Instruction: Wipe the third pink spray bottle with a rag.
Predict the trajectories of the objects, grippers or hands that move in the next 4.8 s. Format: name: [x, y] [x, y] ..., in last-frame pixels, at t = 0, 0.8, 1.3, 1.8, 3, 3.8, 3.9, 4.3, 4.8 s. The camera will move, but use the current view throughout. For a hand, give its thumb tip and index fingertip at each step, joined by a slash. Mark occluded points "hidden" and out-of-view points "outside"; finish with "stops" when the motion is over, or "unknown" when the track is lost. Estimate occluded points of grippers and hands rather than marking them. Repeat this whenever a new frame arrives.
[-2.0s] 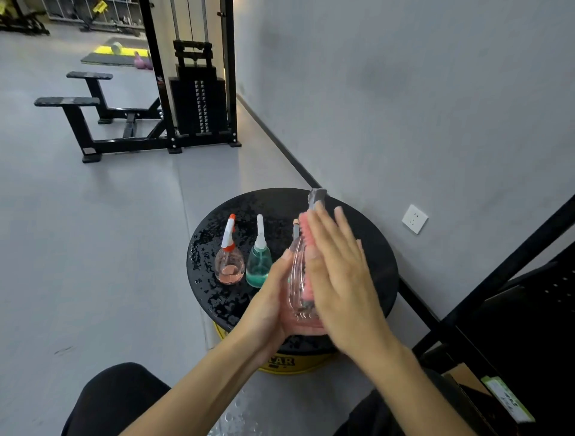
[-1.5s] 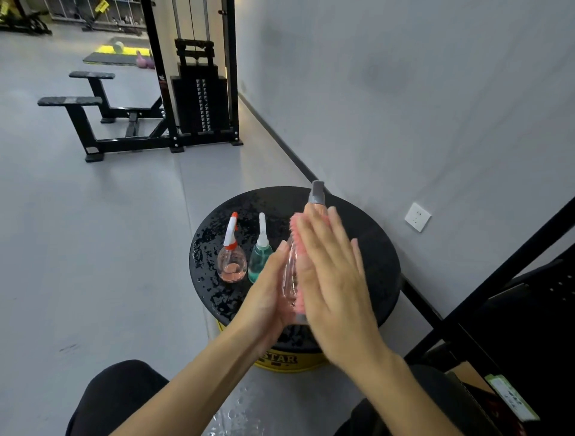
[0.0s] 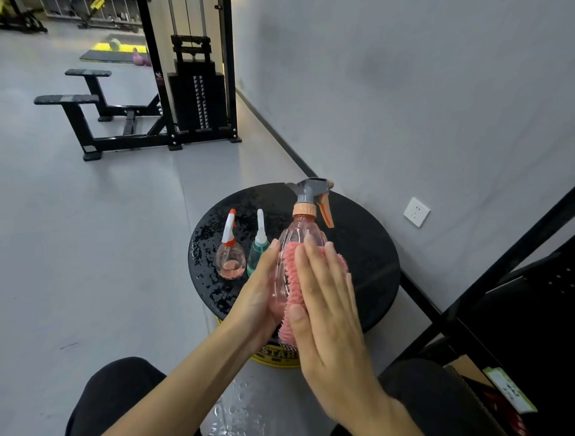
pink spray bottle with grey and peach trigger: [301, 256] [307, 268] [306, 273] [298, 260] [329, 277] [327, 274] [325, 277] stops
pink rag: [295, 283] [306, 247] [306, 257] [300, 272] [332, 199] [325, 206] [325, 216] [324, 214] [329, 205]
left hand: [282, 240]/[316, 245] [288, 247]/[328, 251] [288, 250]/[324, 248] [281, 244]/[317, 249] [293, 245]/[333, 250] [333, 294]/[338, 265] [334, 299]/[336, 275] [335, 305]/[336, 279] [336, 310]/[335, 274]
right hand: [295, 294]/[299, 240] [309, 237]/[312, 192] [309, 243]/[310, 200] [298, 275]/[301, 225] [292, 203]/[298, 180] [305, 221]/[300, 182] [307, 234]/[299, 192] [302, 231]/[298, 191] [307, 224]/[311, 180]

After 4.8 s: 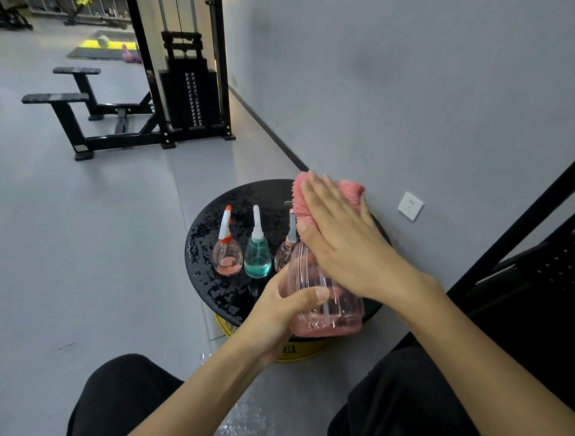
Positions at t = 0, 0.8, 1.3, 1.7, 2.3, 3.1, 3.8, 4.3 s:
pink spray bottle with grey and peach trigger: [322, 271] [325, 270] [305, 257] [290, 245] [291, 246] [297, 255] [285, 253] [291, 252]
pink rag: [323, 198] [313, 196] [314, 217] [305, 259] [306, 270] [303, 253] [290, 277] [294, 261]
left hand: [332, 299]/[330, 266] [337, 303]/[334, 262] [312, 286]/[316, 246] [294, 267]/[306, 251] [289, 249]/[308, 241] [283, 244]/[314, 244] [269, 240]/[308, 248] [277, 239]/[312, 246]
right hand: [302, 217]/[306, 174] [312, 197]/[311, 162] [309, 230]/[291, 198] [300, 283]/[294, 225] [315, 262]/[308, 219] [309, 242]/[308, 199] [290, 276]/[292, 224] [289, 265]/[301, 209]

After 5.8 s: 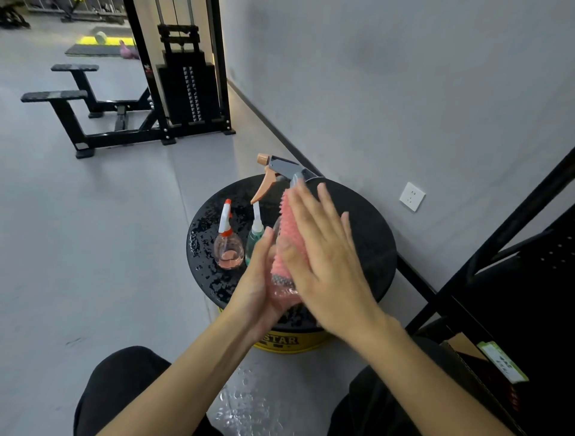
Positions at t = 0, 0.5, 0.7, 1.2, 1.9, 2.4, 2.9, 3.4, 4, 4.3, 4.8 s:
pink spray bottle with grey and peach trigger: [287, 247] [288, 243] [297, 253] [299, 254] [299, 258] [313, 261] [318, 263] [317, 268] [317, 272] [316, 267] [315, 267]
pink rag: [286, 238] [286, 254] [293, 230] [298, 231] [302, 215] [305, 177] [303, 188] [297, 192] [295, 197] [297, 186] [293, 192]
left hand: [274, 229]/[312, 236] [273, 232]/[308, 229] [283, 236]/[321, 240] [278, 234]/[316, 232] [280, 238]/[316, 232] [286, 242]/[322, 241] [324, 282]/[332, 249] [319, 286]/[329, 255] [317, 291]/[327, 260] [320, 290]/[332, 252] [316, 292]/[330, 252]
right hand: [282, 231]/[293, 182] [287, 250]/[294, 198] [297, 215]/[301, 174] [305, 220]/[304, 179] [297, 216]/[291, 181] [283, 181]/[280, 150] [285, 199]/[276, 166] [275, 224]/[264, 182] [271, 228]/[267, 181] [275, 209]/[274, 165] [281, 211]/[281, 168]

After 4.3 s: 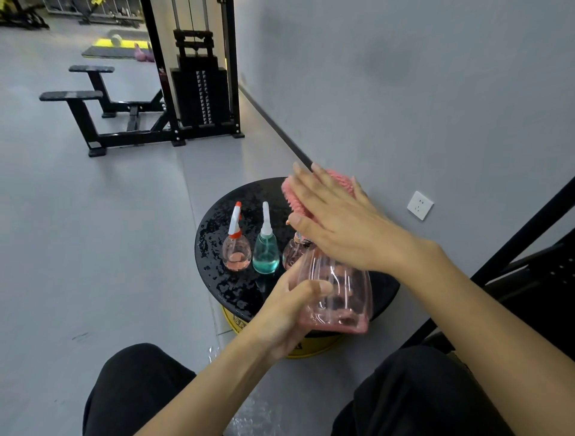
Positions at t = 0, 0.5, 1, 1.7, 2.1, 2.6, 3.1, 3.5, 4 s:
pink spray bottle with grey and peach trigger: [330, 271] [329, 272] [329, 272] [323, 273] [323, 279] [329, 282] stops
pink rag: [313, 191] [309, 197] [319, 203] [319, 209] [324, 210] [325, 208] [323, 210] [319, 211] [317, 206]
left hand: [333, 294]/[344, 258] [330, 296]/[343, 258] [333, 300]/[337, 255] [328, 297]/[333, 253] [330, 302]/[336, 265] [336, 304]/[336, 259] [336, 304]/[333, 258] [332, 304]/[337, 272] [333, 307]/[332, 264]
right hand: [291, 214]/[291, 171] [297, 215]/[297, 173] [298, 221]/[315, 164] [306, 230]/[311, 184] [296, 251]/[308, 194] [298, 246]/[294, 194] [295, 242]/[287, 200] [292, 250]/[276, 213] [294, 236]/[290, 191]

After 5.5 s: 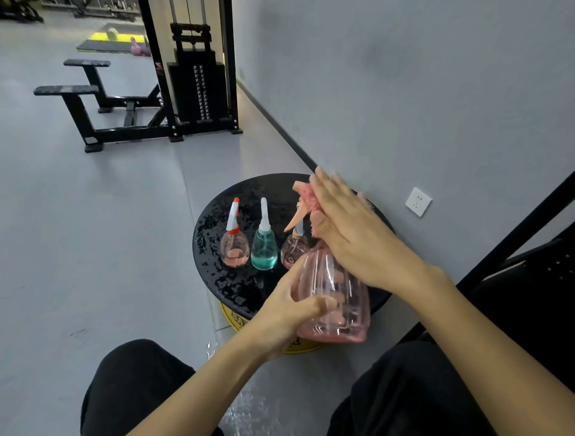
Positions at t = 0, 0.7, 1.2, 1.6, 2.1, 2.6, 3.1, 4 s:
pink spray bottle with grey and peach trigger: [330, 274] [326, 281] [327, 274] [300, 244] [301, 249] [296, 249] [301, 247] [314, 245]
pink rag: [312, 201] [320, 209] [315, 213] [304, 256] [303, 254] [301, 258] [307, 259] [322, 239]
left hand: [338, 305]/[335, 255] [332, 307]/[333, 266] [333, 299]/[334, 256] [305, 273]/[307, 236] [311, 264]/[325, 249] [305, 248]/[324, 230] [298, 235]/[326, 238] [302, 243]/[331, 240]
right hand: [312, 210]/[312, 172] [285, 239]/[273, 199] [311, 231]/[289, 188] [317, 266]/[291, 215] [312, 245]/[299, 194] [301, 252]/[301, 198] [305, 247]/[300, 197] [324, 220]/[322, 176]

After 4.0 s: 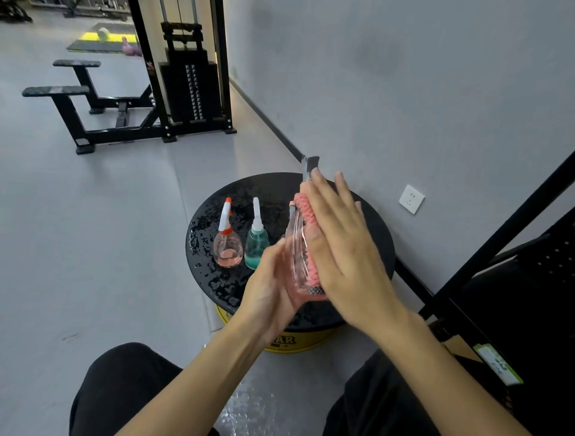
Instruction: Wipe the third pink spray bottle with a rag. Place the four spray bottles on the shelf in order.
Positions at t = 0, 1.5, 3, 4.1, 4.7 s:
pink spray bottle with grey and peach trigger: [304, 245] [335, 238] [327, 246] [328, 249] [346, 248]
pink rag: [309, 238] [377, 295] [356, 279] stops
left hand: [292, 243]/[321, 239] [343, 254]/[330, 233] [323, 257]/[312, 241] [335, 249]/[329, 238] [354, 247]/[354, 236]
right hand: [311, 219]/[309, 175] [387, 260]/[378, 251] [365, 258]/[365, 247] [367, 269]/[362, 259] [404, 264]/[397, 253]

